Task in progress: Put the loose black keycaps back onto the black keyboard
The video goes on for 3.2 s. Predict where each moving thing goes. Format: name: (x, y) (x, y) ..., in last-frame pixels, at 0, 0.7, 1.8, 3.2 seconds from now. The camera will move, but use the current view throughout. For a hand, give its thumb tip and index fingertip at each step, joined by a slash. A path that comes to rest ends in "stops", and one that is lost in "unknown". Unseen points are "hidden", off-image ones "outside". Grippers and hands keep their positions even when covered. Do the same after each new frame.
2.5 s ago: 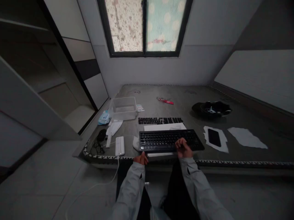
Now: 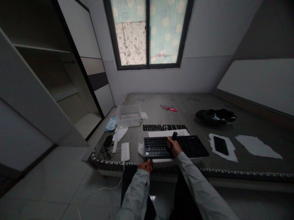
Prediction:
black keycap puller: (174, 137) (175, 137) (175, 136) (179, 148)
left hand: (150, 158)/(152, 171) (150, 159)/(152, 172) (157, 153)/(157, 151) (167, 147)/(167, 146)
right hand: (168, 137)/(171, 141) (169, 136)/(171, 140) (170, 136)/(170, 139) (173, 143)/(175, 150)

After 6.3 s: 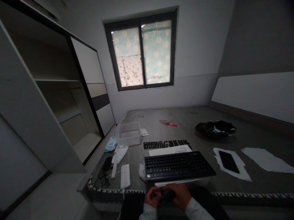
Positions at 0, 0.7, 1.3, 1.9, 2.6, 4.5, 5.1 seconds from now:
black keycap puller: (167, 194) (169, 193) (171, 193) (176, 185) (183, 186) (189, 177) (194, 177)
black keycap: (160, 191) (162, 191) (163, 189) (167, 181) hidden hidden hidden
right hand: (173, 199)/(163, 191) (172, 196)/(163, 191) (172, 193)/(165, 188) (175, 183)/(171, 180) (178, 179)/(176, 179) (184, 169)/(182, 171) (192, 173)/(188, 173)

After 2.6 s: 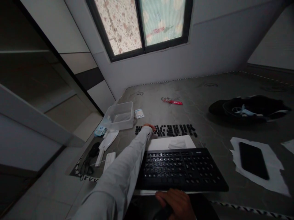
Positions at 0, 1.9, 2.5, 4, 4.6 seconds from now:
black keycap puller: (163, 213) (176, 208) (185, 206) (157, 164) (156, 165)
left hand: (155, 126)/(154, 128) (154, 131)/(153, 131) (148, 173)/(151, 166) (151, 187)/(151, 175) (146, 178)/(150, 173)
right hand: (160, 198)/(157, 197) (170, 190)/(167, 191) (182, 201)/(177, 192) (147, 162)/(149, 164) (146, 163)/(148, 166)

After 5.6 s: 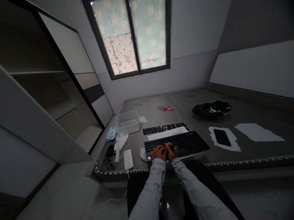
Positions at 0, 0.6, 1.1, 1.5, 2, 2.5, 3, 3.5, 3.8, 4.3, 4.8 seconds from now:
black keycap puller: (172, 147) (172, 147) (171, 148) (169, 151) (171, 151) (181, 148) (172, 156) stops
right hand: (165, 144)/(167, 150) (167, 144)/(168, 149) (169, 146)/(169, 151) (167, 148)/(168, 152) (171, 145)/(172, 150) (180, 142)/(180, 147) (177, 156)/(171, 152) (174, 156)/(168, 153) stops

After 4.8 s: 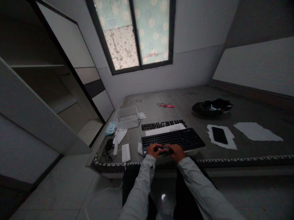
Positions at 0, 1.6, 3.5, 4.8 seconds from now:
black keycap puller: (167, 151) (165, 152) (166, 149) (170, 139)
right hand: (169, 151)/(164, 146) (166, 147)/(165, 147) (167, 143)/(166, 146) (168, 133)/(168, 137)

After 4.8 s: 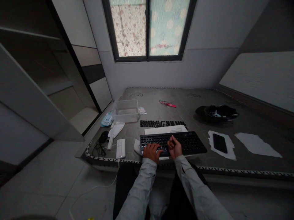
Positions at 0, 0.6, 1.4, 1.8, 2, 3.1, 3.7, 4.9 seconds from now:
black keycap puller: (173, 142) (166, 142) (163, 135) (164, 134) (163, 138) (167, 141) (167, 141) hidden
right hand: (172, 136)/(171, 140) (166, 135)/(166, 140) (157, 137)/(159, 142) (159, 134)/(160, 140) (157, 136)/(158, 141) (164, 136)/(165, 141) (164, 135)/(165, 141) unknown

